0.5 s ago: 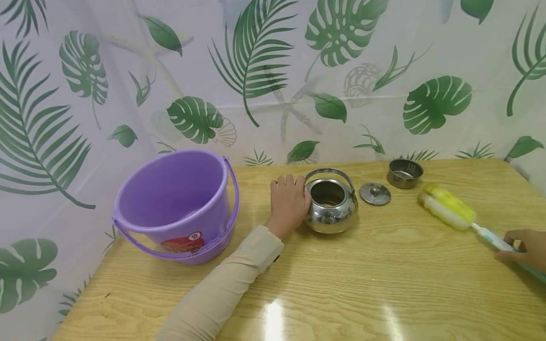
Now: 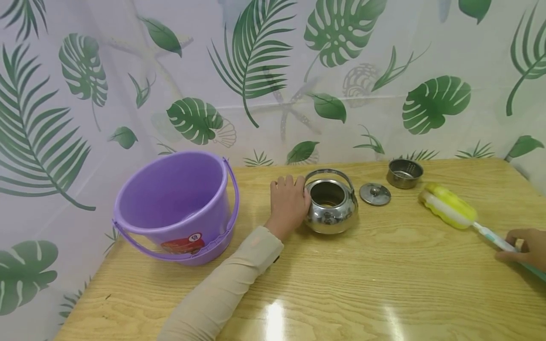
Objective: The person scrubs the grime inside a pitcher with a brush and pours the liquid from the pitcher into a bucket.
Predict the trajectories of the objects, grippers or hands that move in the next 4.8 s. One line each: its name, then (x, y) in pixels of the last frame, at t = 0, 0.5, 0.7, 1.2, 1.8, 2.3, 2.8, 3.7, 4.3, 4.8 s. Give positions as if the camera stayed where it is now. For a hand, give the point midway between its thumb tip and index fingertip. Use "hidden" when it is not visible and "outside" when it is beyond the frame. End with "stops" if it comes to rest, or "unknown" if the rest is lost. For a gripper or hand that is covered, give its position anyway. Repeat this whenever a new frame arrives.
stainless steel pitcher: (329, 206) (329, 206) (329, 206) (329, 206) (329, 206) (329, 206) (329, 206) (327, 206) (328, 207) (330, 194)
left hand: (309, 185) (308, 185) (309, 185) (309, 185) (310, 187) (315, 189) (313, 198) (316, 202) (316, 204) (316, 198)

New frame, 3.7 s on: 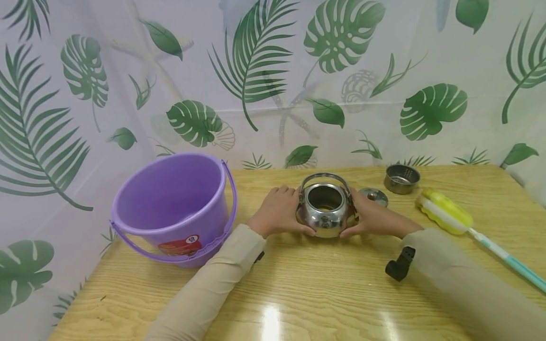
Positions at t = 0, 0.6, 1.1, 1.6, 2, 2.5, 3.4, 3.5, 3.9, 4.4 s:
stainless steel pitcher: (325, 209) (325, 210) (327, 198) (325, 179) (304, 161) (251, 134) (171, 141) (168, 143) (161, 144) (154, 145)
left hand: (314, 206) (314, 208) (314, 202) (311, 190) (290, 176) (238, 161) (171, 158) (169, 158) (163, 157) (155, 158)
right hand: (342, 205) (341, 205) (344, 194) (346, 176) (326, 158) (281, 131) (212, 141) (209, 143) (201, 148) (195, 151)

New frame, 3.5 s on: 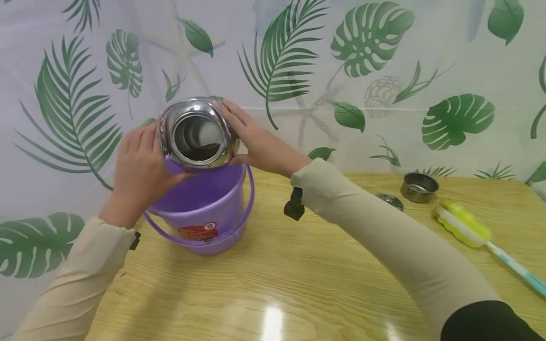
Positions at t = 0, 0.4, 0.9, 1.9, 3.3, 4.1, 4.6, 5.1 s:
stainless steel pitcher: (198, 134) (191, 136) (187, 135) (188, 137) (174, 125) (170, 122) (171, 127) (174, 131)
left hand: (197, 150) (192, 147) (186, 148) (186, 150) (172, 140) (168, 139) (167, 144) (161, 146)
right hand: (235, 137) (228, 142) (223, 144) (224, 145) (215, 135) (212, 136) (212, 142) (214, 144)

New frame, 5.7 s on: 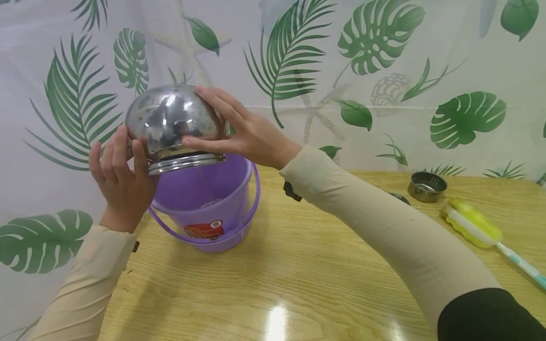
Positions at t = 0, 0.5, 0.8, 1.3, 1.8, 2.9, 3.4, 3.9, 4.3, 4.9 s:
stainless steel pitcher: (175, 127) (171, 126) (167, 123) (160, 117) (157, 118) (180, 146) (172, 141) stops
left hand: (163, 143) (158, 142) (154, 141) (145, 137) (144, 140) (166, 162) (157, 160) stops
right hand: (218, 137) (216, 135) (212, 131) (205, 125) (204, 125) (221, 152) (211, 152) stops

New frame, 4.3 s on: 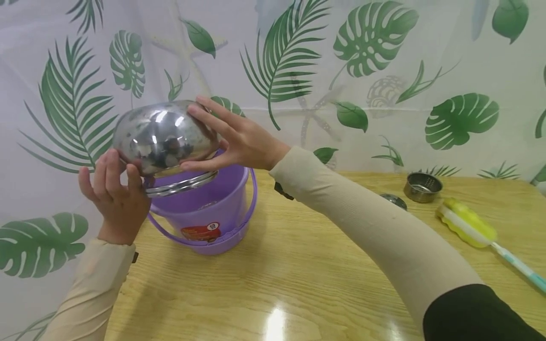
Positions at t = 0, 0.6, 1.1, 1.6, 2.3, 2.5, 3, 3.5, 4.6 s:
stainless steel pitcher: (166, 146) (168, 148) (165, 149) (178, 141) (227, 145) (266, 163) (333, 195) (351, 218) (344, 210)
left hand: (152, 165) (152, 164) (153, 162) (184, 149) (226, 146) (261, 160) (325, 189) (346, 208) (340, 200)
right hand: (209, 151) (210, 153) (207, 153) (216, 142) (264, 147) (298, 163) (357, 191) (372, 207) (363, 198)

